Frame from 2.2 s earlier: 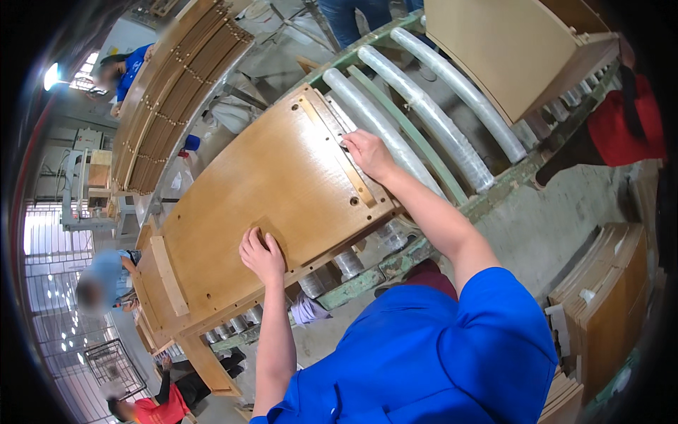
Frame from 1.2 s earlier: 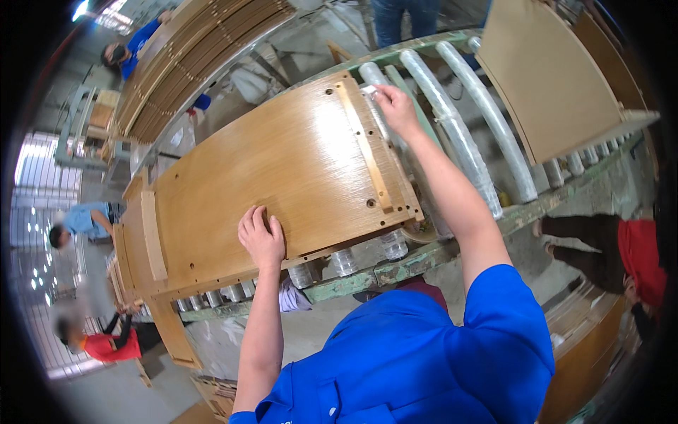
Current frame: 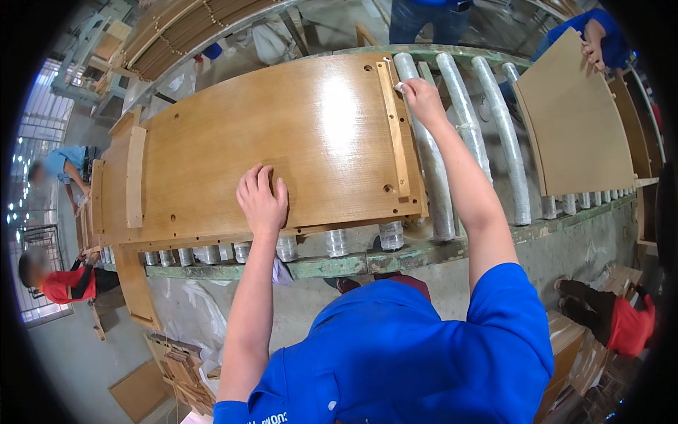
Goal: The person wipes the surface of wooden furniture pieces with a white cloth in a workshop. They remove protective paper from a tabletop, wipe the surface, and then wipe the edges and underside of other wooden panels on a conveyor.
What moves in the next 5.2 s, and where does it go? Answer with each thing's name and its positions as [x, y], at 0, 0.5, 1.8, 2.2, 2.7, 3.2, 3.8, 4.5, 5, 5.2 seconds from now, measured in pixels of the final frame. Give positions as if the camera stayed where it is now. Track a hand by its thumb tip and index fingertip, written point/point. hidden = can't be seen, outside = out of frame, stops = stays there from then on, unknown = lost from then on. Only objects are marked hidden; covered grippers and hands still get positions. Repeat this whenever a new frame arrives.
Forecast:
small white glue pouch: [400, 87] [408, 121] [442, 184] [422, 151] [227, 140] [180, 106] [179, 107] [173, 174] [174, 202] [172, 209]
right hand: [404, 84]/[403, 83] [414, 121]/[414, 118] [447, 183]/[440, 180] [426, 147]/[418, 139] [226, 143]/[223, 136] [176, 106]/[181, 99] [176, 107]/[180, 102] [172, 175]/[174, 170] [174, 204]/[175, 197] [173, 210]/[173, 203]

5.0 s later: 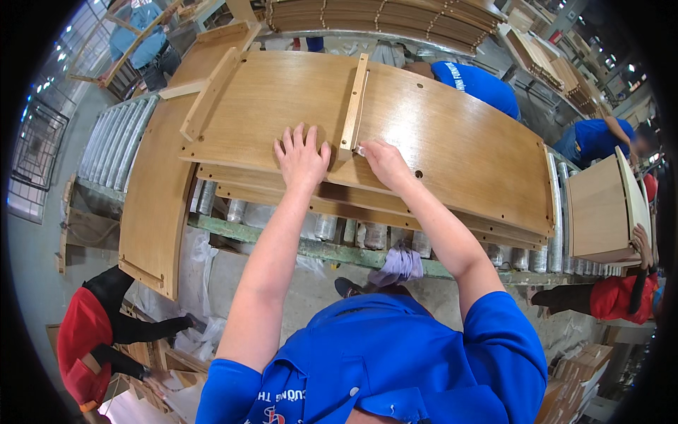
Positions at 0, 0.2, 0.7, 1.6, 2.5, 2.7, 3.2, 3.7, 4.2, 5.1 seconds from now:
small white glue pouch: [361, 151] [358, 155] [363, 113] [363, 114] [267, 85] [211, 90] [196, 139] [203, 123] [222, 86] [243, 53]
left hand: [324, 144]/[312, 126] [323, 144]/[311, 127] [316, 149]/[304, 131] [326, 149]/[312, 130] [339, 152]/[332, 133] [350, 154]/[343, 132] [359, 157]/[352, 135] [358, 159]/[353, 137] [355, 158]/[352, 137] [354, 160]/[355, 143]
right hand: [364, 151]/[362, 147] [361, 156]/[360, 151] [367, 114]/[364, 112] [364, 114]/[364, 113] [272, 80]/[270, 82] [211, 85]/[212, 90] [194, 136]/[197, 135] [201, 122]/[204, 122] [217, 82]/[223, 82] [238, 50]/[243, 50]

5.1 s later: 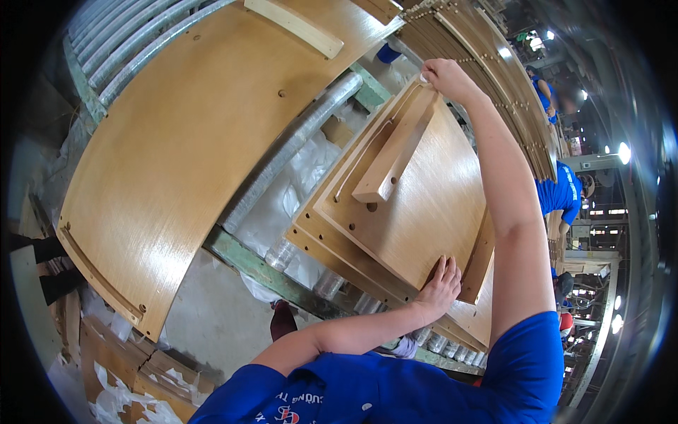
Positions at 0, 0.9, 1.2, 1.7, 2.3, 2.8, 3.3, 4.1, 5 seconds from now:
small white glue pouch: [424, 77] [436, 80] [389, 112] [391, 161] [432, 85] [456, 89] [369, 222] [357, 219] [427, 288]
left hand: [453, 294]/[457, 276] [454, 301]/[458, 284] [452, 291]/[454, 275] [452, 296]/[455, 279] [452, 295]/[455, 279] [454, 299]/[457, 283] [426, 329]/[434, 320] [300, 321]/[304, 316] [301, 316]/[304, 311]
right hand: [426, 70]/[426, 72] [437, 74]/[436, 73] [397, 107]/[381, 103] [392, 159]/[390, 155] [433, 82]/[436, 83] [458, 83]/[455, 82] [374, 222]/[367, 212] [366, 219]/[363, 213] [432, 289]/[429, 285]

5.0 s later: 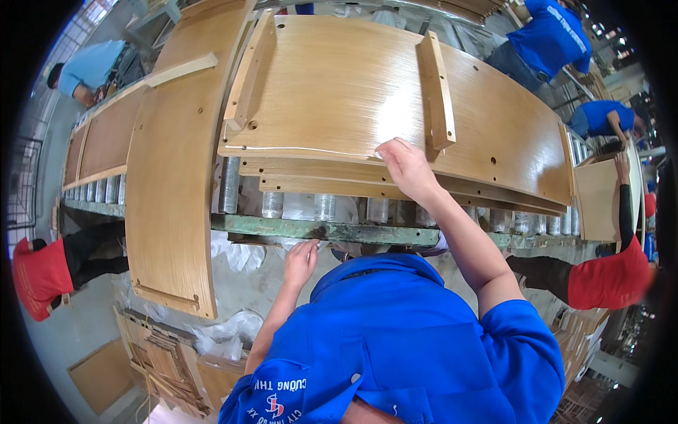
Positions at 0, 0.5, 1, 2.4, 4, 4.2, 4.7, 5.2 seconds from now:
small white glue pouch: [379, 155] [397, 159] [395, 156] [495, 182] [540, 194] [542, 195] [547, 194] [551, 196]
left hand: [315, 247]/[317, 242] [323, 246]/[325, 242] [324, 249]/[326, 245] [407, 199]/[412, 191] [402, 187]/[404, 168] [401, 188]/[402, 169] [400, 187]/[399, 165] [404, 185]/[404, 162]
right hand: [385, 154]/[382, 151] [404, 157]/[402, 154] [401, 158]/[397, 152] [499, 182]/[499, 181] [542, 193]/[542, 194] [545, 194]/[545, 194] [549, 195]/[548, 191] [553, 196]/[552, 194]

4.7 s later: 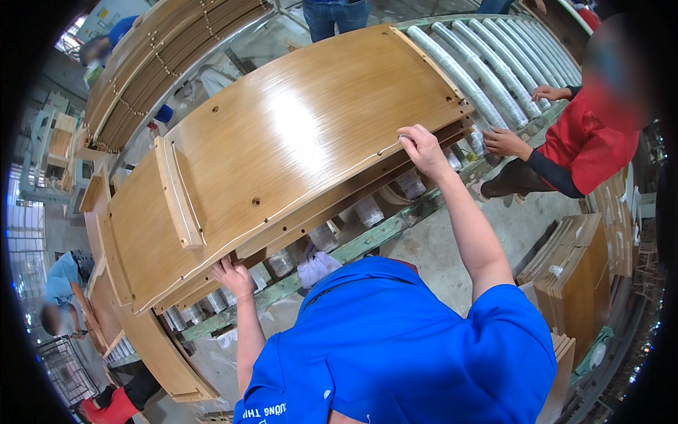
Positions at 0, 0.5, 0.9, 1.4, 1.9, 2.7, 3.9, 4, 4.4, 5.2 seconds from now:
small white glue pouch: [402, 139] [415, 133] [449, 117] [463, 110] [466, 110] hidden hidden hidden hidden hidden
left hand: [236, 264]/[222, 249] [235, 263]/[219, 248] [233, 263]/[216, 247] [232, 262]/[215, 249] [231, 264]/[213, 252] [258, 283]/[249, 271] [276, 315]/[273, 309] [277, 309]/[274, 303] [319, 323]/[319, 320] [377, 227]/[369, 221]
right hand: [405, 137]/[402, 133] [415, 132]/[415, 130] [450, 115]/[450, 114] [463, 108]/[464, 109] [467, 106]/[466, 106] [409, 288]/[415, 268] [415, 220]/[413, 222] [412, 234]/[411, 238] [398, 285]/[397, 290] [413, 331]/[410, 333]

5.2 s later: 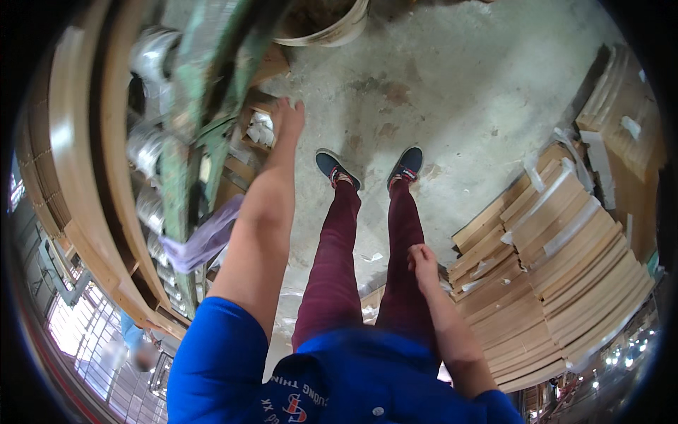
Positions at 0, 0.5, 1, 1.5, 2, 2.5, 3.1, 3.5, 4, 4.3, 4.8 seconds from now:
open cardboard box of glue pouches: [265, 61] [240, 65] [303, 94] [310, 100] stops
full cone-shaped glue pouch: hidden hidden hidden hidden [343, 107] [340, 107] [288, 118] [236, 137] hidden hidden hidden
left hand: [300, 100]/[287, 97] [260, 61]/[245, 62] [328, 139]/[325, 136] [337, 97]/[342, 88] [335, 113]/[333, 107] [326, 107]/[329, 102] [285, 128]/[282, 130] [234, 141]/[234, 142] [278, 147]/[276, 144] [289, 146]/[288, 144] [330, 112]/[324, 104]
right hand: [412, 246]/[409, 250] [380, 237]/[377, 241] [383, 229]/[380, 233] [384, 233]/[381, 236] [377, 233]/[373, 236] [384, 231]/[382, 234] [343, 120]/[344, 115] [316, 96]/[309, 98] [322, 94]/[310, 93] [326, 103]/[309, 99] [331, 90]/[325, 79]

